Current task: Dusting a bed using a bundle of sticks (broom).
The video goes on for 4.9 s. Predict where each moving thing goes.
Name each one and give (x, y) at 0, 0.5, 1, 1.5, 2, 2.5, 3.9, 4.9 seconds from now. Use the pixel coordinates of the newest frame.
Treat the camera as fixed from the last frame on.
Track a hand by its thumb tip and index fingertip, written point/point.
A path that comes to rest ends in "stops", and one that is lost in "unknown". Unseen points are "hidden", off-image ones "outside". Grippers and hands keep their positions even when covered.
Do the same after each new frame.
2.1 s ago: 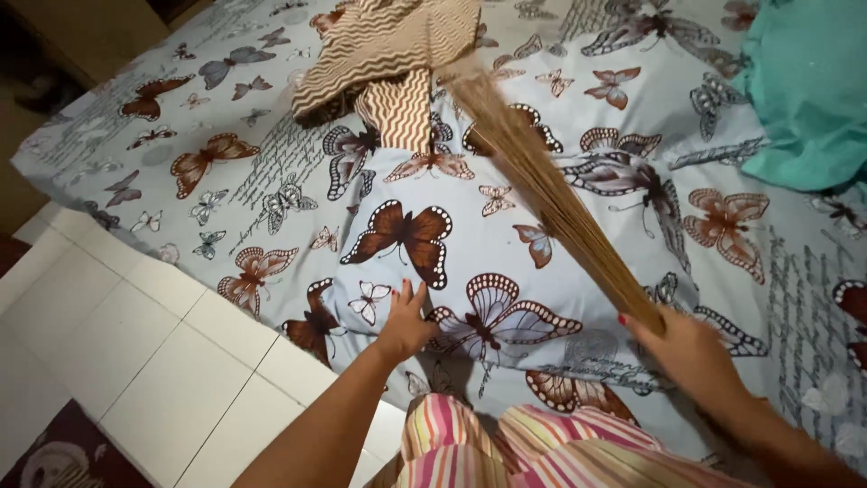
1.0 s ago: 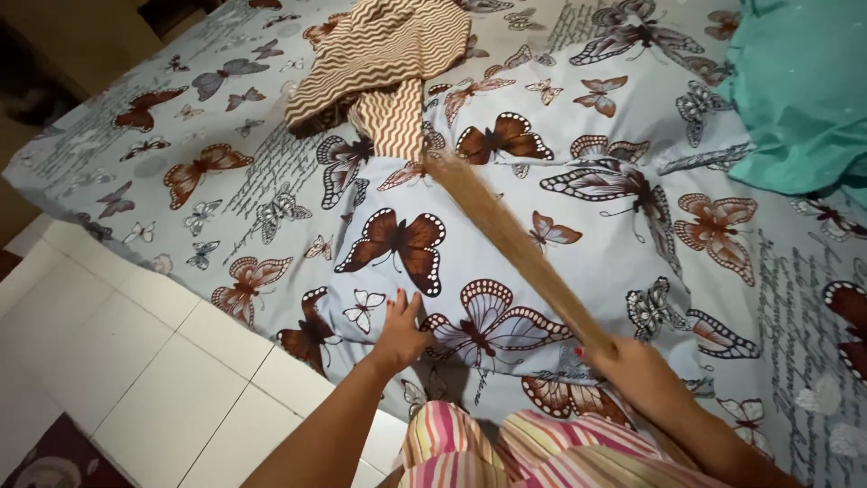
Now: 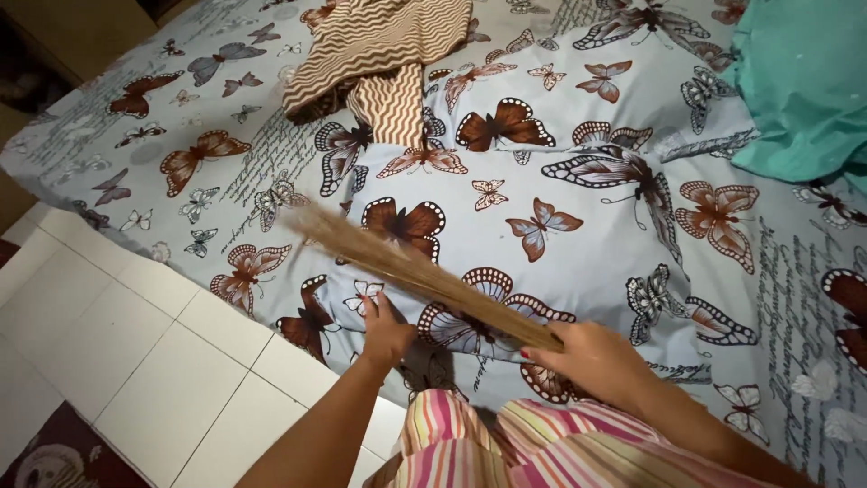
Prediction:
brown stick broom: (436, 283) (481, 263) (508, 226) (541, 241) (561, 241) (603, 192) (490, 248) (432, 280)
left hand: (412, 330)/(374, 293) (429, 336)/(410, 287) (424, 337)/(409, 289) (427, 336)/(409, 286) (425, 337)/(407, 287) (421, 339)/(418, 307) (424, 339)/(417, 300) (398, 318)/(368, 293)
right hand: (526, 359)/(550, 362) (549, 345)/(571, 349) (574, 331)/(593, 334) (594, 345)/(617, 355) (605, 336)/(624, 357) (641, 310)/(654, 328) (560, 345)/(585, 351) (535, 362)/(557, 364)

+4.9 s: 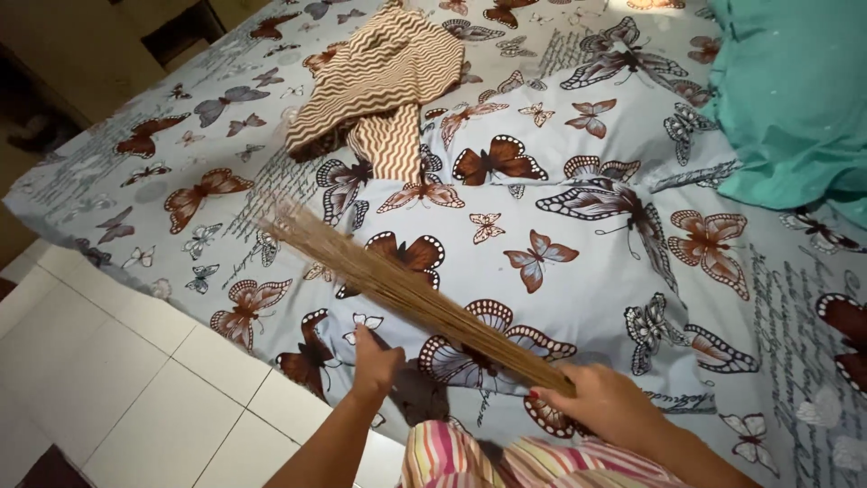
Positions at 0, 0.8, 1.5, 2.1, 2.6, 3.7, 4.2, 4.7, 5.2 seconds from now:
brown stick broom: (433, 309) (482, 267) (528, 255) (561, 258) (585, 240) (493, 280) (462, 308) (413, 315) (450, 303)
left hand: (400, 347)/(370, 323) (424, 354)/(408, 311) (428, 359)/(413, 315) (428, 363)/(412, 319) (427, 364)/(410, 320) (430, 363)/(413, 317) (413, 356)/(383, 319) (397, 348)/(380, 330) (391, 331)/(336, 291)
right hand: (538, 390)/(561, 393) (558, 364)/(580, 368) (585, 358)/(606, 372) (606, 357)/(621, 378) (621, 353)/(632, 377) (559, 378)/(582, 389) (541, 383)/(558, 383) (517, 387)/(541, 393) (535, 386)/(567, 392)

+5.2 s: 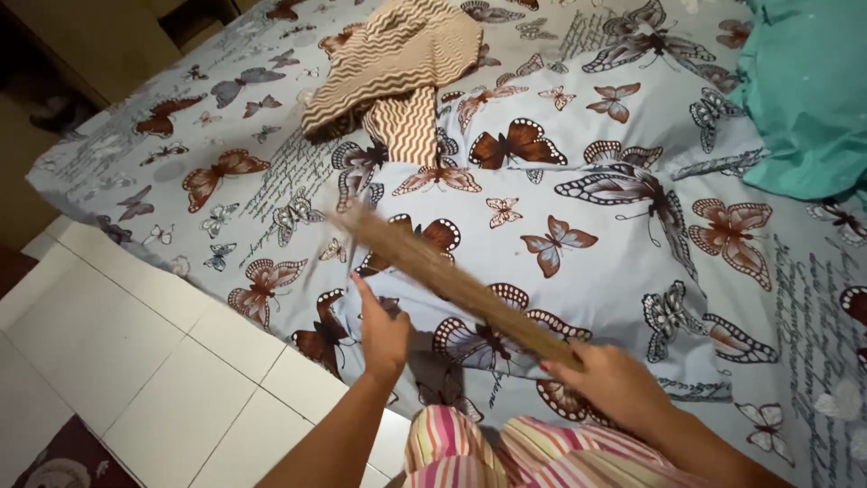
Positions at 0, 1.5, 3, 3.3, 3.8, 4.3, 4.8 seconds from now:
brown stick broom: (461, 289) (603, 249) (484, 253) (460, 262) (431, 296) (420, 265) (446, 235)
left hand: (401, 316)/(347, 274) (439, 340)/(418, 301) (437, 347)/(420, 306) (424, 339)/(405, 298) (392, 311)/(390, 307) (384, 306)/(378, 291) (414, 312)/(409, 285)
right hand: (544, 373)/(576, 380) (629, 358)/(644, 383) (549, 352)/(570, 365) (530, 360)/(550, 370) (497, 360)/(520, 375) (498, 344)/(525, 344) (492, 328)/(512, 342)

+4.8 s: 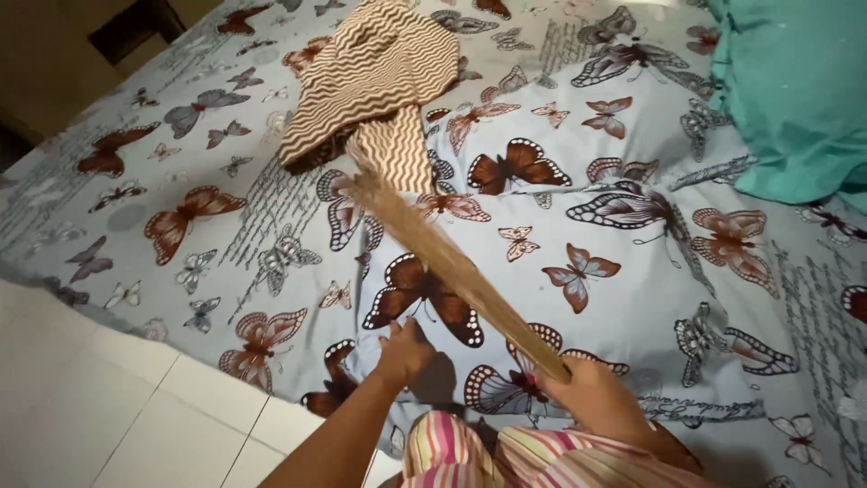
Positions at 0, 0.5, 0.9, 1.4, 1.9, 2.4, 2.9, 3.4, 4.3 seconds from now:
brown stick broom: (466, 282) (523, 282) (591, 256) (609, 258) (631, 258) (580, 249) (496, 286) (430, 295) (483, 275)
left hand: (427, 359)/(417, 329) (461, 334)/(443, 284) (459, 335)/(443, 287) (461, 335)/(443, 286) (461, 336)/(443, 287) (463, 338)/(444, 290) (448, 320)/(406, 286) (391, 325)/(366, 323) (380, 291)/(360, 301)
right hand: (535, 381)/(554, 391) (583, 384)/(592, 390) (621, 370)/(634, 389) (630, 393)/(639, 387) (655, 434)/(657, 423) (620, 399)/(620, 383) (563, 384)/(580, 376) (541, 394)/(558, 382) (564, 379)/(584, 367)

